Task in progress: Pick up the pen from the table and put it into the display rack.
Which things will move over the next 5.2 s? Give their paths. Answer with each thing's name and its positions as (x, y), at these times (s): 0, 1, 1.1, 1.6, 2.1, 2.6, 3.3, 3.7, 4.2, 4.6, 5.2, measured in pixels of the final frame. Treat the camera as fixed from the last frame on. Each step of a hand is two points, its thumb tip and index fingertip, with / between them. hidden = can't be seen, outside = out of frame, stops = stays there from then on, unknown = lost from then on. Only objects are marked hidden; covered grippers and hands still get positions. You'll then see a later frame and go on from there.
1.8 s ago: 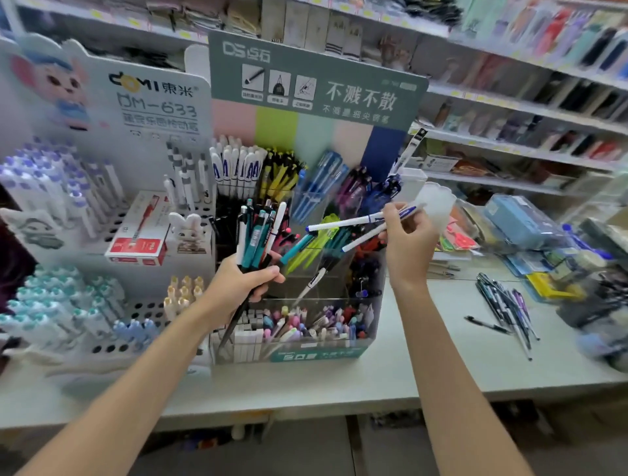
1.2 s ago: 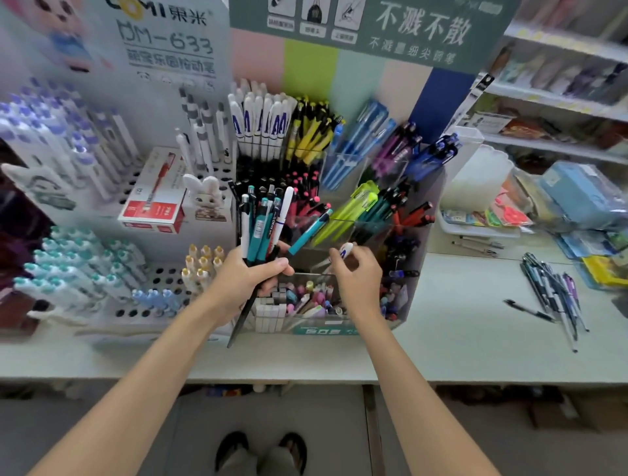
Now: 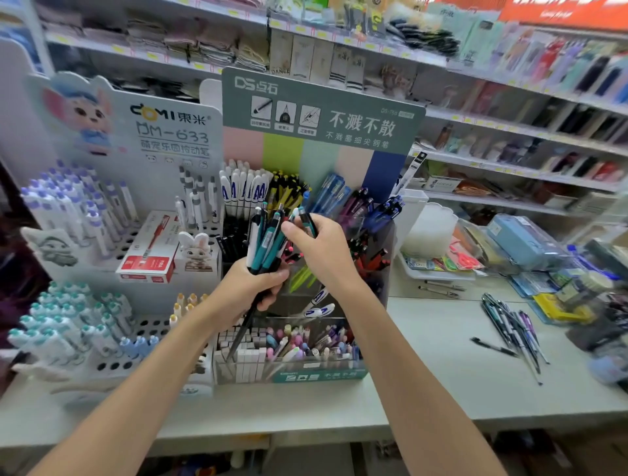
bunch of assorted pens: (265, 250) (289, 250) (287, 249) (286, 245) (286, 245) (289, 246) (282, 253) (285, 251) (255, 232) (243, 227) (272, 238)
teal pen: (307, 226) (359, 237) (364, 232) (388, 222) (344, 253) hidden hidden hidden hidden hidden hidden
pair of red pens: hidden hidden hidden hidden hidden (297, 243) (300, 259) (299, 244) (303, 230) (269, 242) (308, 231)
white pen with blue clip: hidden hidden hidden hidden hidden hidden hidden (317, 250) (282, 212) (267, 211) (300, 233)
left hand: (288, 275)/(285, 274) (315, 279)/(310, 268) (313, 276)/(308, 270) (310, 268)/(308, 268) (309, 272)/(309, 266) (308, 271)/(310, 266) (299, 277)/(304, 276) (295, 269)/(305, 266) (274, 252)/(281, 250) (259, 243)/(266, 238) (284, 262)/(290, 255)
right hand: (284, 223)/(292, 240) (352, 231)/(346, 234) (356, 228)/(354, 226) (383, 204)/(378, 218) (340, 248)/(346, 239) (315, 229)/(319, 234) (302, 232)/(291, 214) (311, 216)/(306, 214) (327, 190)/(323, 191) (288, 201)/(281, 194) (298, 194)/(293, 206)

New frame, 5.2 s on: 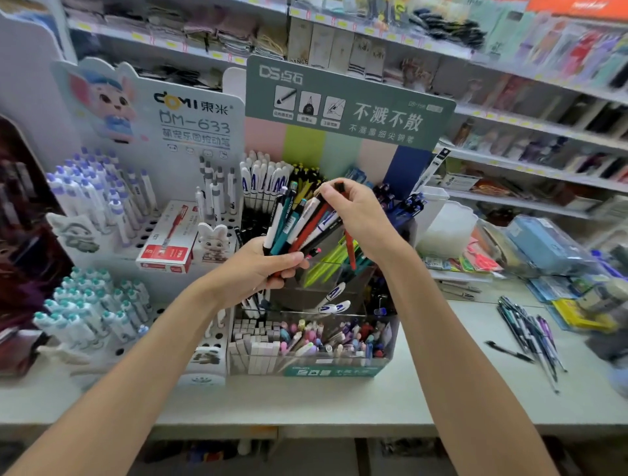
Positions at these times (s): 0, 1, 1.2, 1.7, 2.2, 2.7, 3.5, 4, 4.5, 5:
bunch of assorted pens: (291, 232) (332, 235) (338, 236) (332, 243) (303, 242) (282, 248) (208, 257) (197, 270) (197, 266) (222, 247)
pair of red pens: (329, 226) (435, 227) (419, 238) (391, 259) stops
white pens with black grips: hidden (341, 227) (348, 227) (342, 232) (361, 187) (276, 220) (286, 258) (269, 270) (259, 288) hidden
white pen with blue clip: (320, 228) (363, 230) (371, 229) (362, 231) (338, 238) (313, 251) (224, 241) (210, 252) (209, 250) (238, 230)
left hand: (303, 257)/(308, 250) (344, 255)/(349, 261) (350, 257)/(354, 259) (345, 260)/(353, 263) (316, 261)/(320, 264) (291, 269)/(288, 274) (223, 271)/(224, 281) (208, 282)/(214, 279) (210, 280)/(215, 277) (233, 262)/(241, 260)
right hand: (320, 188)/(313, 200) (468, 211)/(466, 208) (445, 222)/(440, 224) (408, 229)/(412, 217) (384, 167)/(376, 170) (276, 190)/(288, 206) (289, 236)/(276, 242) (270, 255)/(252, 259) (246, 288)/(254, 282) (257, 268)/(262, 248)

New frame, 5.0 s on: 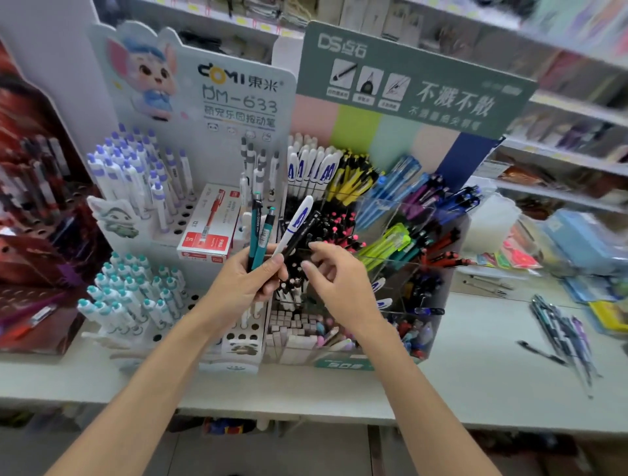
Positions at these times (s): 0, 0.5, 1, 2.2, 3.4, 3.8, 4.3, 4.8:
bunch of assorted pens: (270, 240) (294, 202) (329, 224) (297, 205) (408, 247) (401, 257) hidden hidden
white pen with blue clip: (293, 226) (366, 144) (401, 278) hidden (384, 297) (384, 297) hidden hidden
left hand: (282, 257)/(288, 254) (310, 222)/(317, 223) (342, 242)/(347, 238) (299, 226)/(315, 225) (352, 227)/(361, 226) (351, 234)/(359, 235) (434, 254)/(433, 254) (541, 367)/(534, 352)
right hand: (303, 263)/(307, 242) (384, 123)/(396, 109) (407, 264)/(414, 251) (325, 189)/(324, 159) (416, 230)/(413, 220) (417, 240)/(410, 230) (517, 295)/(508, 283) outside/(626, 405)

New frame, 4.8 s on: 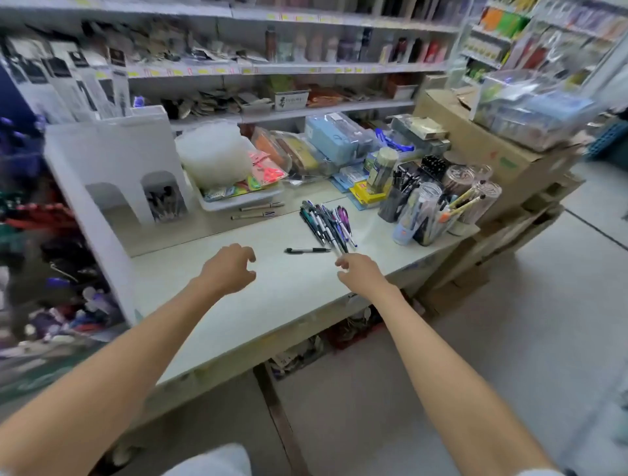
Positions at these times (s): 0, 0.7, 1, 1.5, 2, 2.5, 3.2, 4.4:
bunch of teal, black and white pens: (323, 228) (323, 228) (323, 228) (323, 228) (318, 223) (307, 226) (280, 197) (259, 233)
few white pens with blue clips: (257, 210) (260, 214) (262, 221) (293, 238) (303, 218) hidden hidden hidden
dark green pen: hidden (319, 211) (319, 211) (319, 211) (311, 217) (286, 219) stops
left hand: (253, 271)/(253, 259) (258, 224)/(262, 212) (266, 227)/(257, 229) (296, 237)/(292, 246) (328, 228)/(297, 226) (312, 227)/(306, 225) (283, 195)/(278, 194) (268, 234)/(265, 225)
right hand: (339, 273)/(337, 266) (344, 223)/(334, 222) (341, 215)/(331, 213) (333, 216)/(327, 213) (341, 209)/(340, 199) (336, 215)/(335, 200) (307, 234)/(298, 230) (260, 212)/(254, 198)

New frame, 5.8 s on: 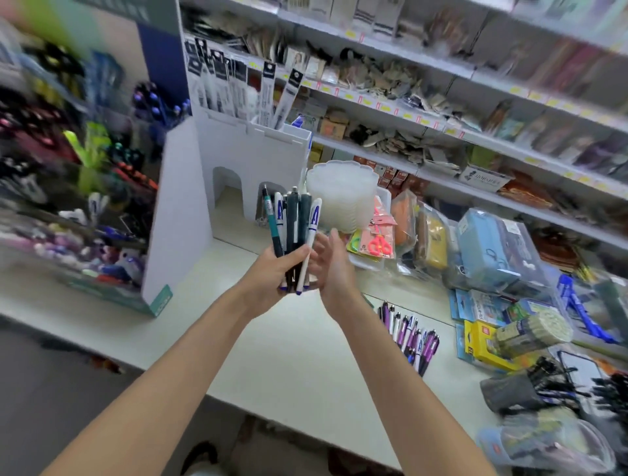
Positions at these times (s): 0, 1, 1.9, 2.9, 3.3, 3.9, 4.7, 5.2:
bunch of teal, black and white pens: (292, 240) outside outside outside outside (10, 178) outside outside
white pens with blue clips: (308, 245) (26, 160) (57, 206) stops
two white pens with blue clips: hidden hidden outside outside (22, 135) (57, 190) (40, 201) (40, 201)
pair of black and white pens: hidden hidden hidden hidden outside (23, 174) outside outside
left hand: (313, 250)/(315, 248) outside/(9, 169) outside/(15, 188) outside outside (3, 189)/(22, 191) outside outside
right hand: (327, 228)/(301, 236) (58, 157)/(64, 136) (5, 143)/(10, 124) outside (67, 107)/(48, 105) (80, 178)/(68, 176) outside outside

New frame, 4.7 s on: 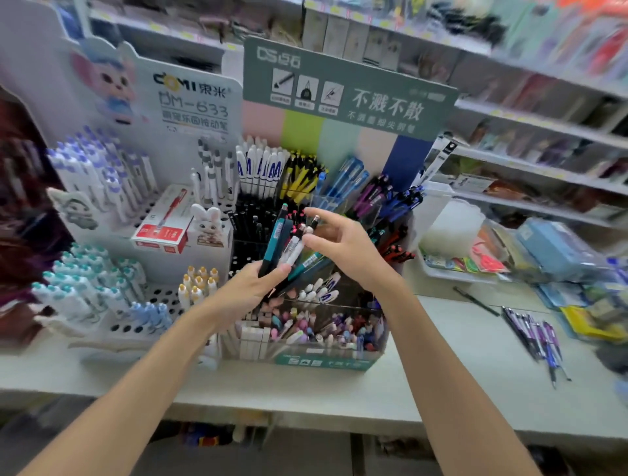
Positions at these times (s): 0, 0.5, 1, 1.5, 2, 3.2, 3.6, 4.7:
bunch of teal, black and white pens: (285, 253) (299, 234) (215, 224) (199, 238) (218, 242) (306, 214) (316, 219) (315, 226)
pair of black and white pens: (293, 248) (314, 222) (327, 229) (250, 269) hidden hidden hidden hidden
few teal pens: hidden hidden (232, 217) (219, 230) (238, 234) (412, 201) (365, 231) (352, 247)
left hand: (293, 262)/(299, 278) (303, 254)/(310, 265) (221, 240)/(229, 248) (207, 254)/(215, 258) (224, 258)/(229, 257) (305, 234)/(317, 240) (319, 231)/(330, 235) (313, 243)/(326, 243)
right hand: (306, 234)/(303, 211) (318, 205)/(317, 183) (339, 212)/(342, 197) (252, 268)/(248, 258) (267, 244)/(267, 217) (428, 182)/(431, 184) (363, 218)/(367, 218) (355, 239)/(357, 203)

